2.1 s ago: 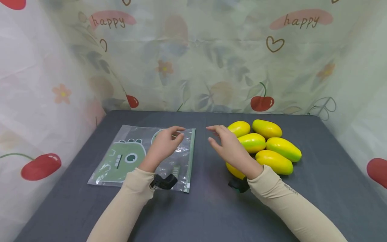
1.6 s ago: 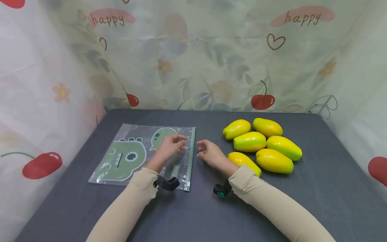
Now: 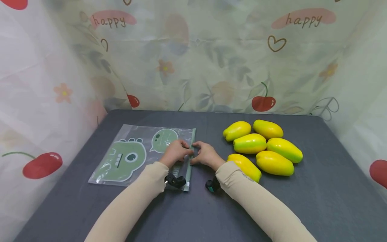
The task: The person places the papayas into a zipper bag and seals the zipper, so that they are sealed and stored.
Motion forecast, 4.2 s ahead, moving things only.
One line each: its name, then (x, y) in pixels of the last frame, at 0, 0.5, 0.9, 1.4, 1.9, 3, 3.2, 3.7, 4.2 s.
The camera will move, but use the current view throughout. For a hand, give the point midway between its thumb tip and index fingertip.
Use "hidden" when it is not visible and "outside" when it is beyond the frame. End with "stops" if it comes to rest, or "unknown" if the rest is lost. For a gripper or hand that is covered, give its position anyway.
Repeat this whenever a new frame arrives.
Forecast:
left hand: (191, 150) (187, 144) (180, 134) (172, 126) (174, 129) (183, 136) stops
right hand: (191, 152) (190, 152) (189, 152) (190, 152) (189, 152) (193, 147) (199, 139) (233, 127) (237, 153)

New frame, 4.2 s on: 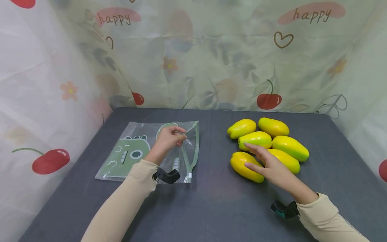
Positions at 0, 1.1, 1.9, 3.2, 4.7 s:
yellow papaya: (248, 167) (242, 160) (217, 142) (196, 155) (186, 154)
right hand: (242, 151) (236, 156) (214, 139) (195, 153) (199, 150)

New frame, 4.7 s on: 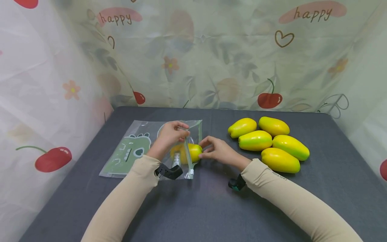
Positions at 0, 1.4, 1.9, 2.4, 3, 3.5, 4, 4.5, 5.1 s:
right hand: (199, 149) (203, 148) (231, 129) (267, 123) (283, 142) (282, 153) (281, 154) (280, 155) (274, 158)

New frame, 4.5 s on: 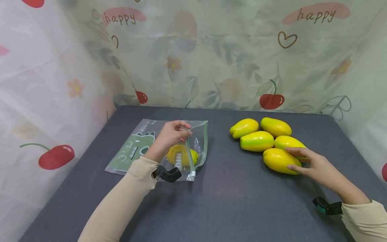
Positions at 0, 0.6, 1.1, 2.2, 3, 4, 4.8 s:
yellow papaya: (282, 161) (276, 164) (272, 163) (265, 146) (239, 144) (212, 157) (200, 156)
right hand: (282, 156) (276, 159) (271, 159) (265, 145) (242, 144) (212, 155) (203, 154)

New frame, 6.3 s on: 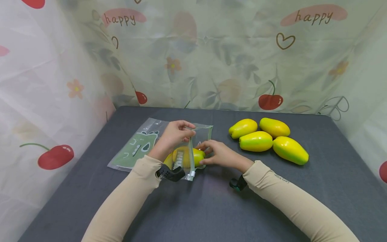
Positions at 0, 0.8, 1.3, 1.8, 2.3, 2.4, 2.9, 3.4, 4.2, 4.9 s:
yellow-green papaya: (291, 151) (291, 151) (291, 151) (291, 151) (291, 151) (291, 151) (291, 151) (289, 151) (289, 152) (287, 140)
right hand: (198, 154) (198, 155) (206, 148) (229, 136) (264, 126) (270, 126) (283, 135) (285, 142) (284, 144) (285, 133)

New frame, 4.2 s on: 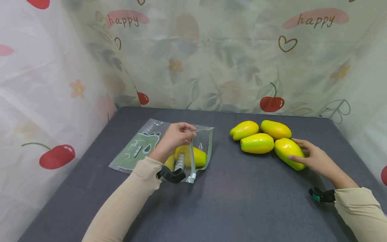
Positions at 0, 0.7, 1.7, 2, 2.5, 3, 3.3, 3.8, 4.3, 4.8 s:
yellow-green papaya: (290, 154) (289, 142) (259, 144) (249, 148) (234, 157) (222, 161) (217, 161) (211, 162) (199, 160) (192, 160)
right hand: (286, 146) (287, 135) (258, 138) (248, 144) (232, 152) (219, 157) (214, 158) (208, 158) stops

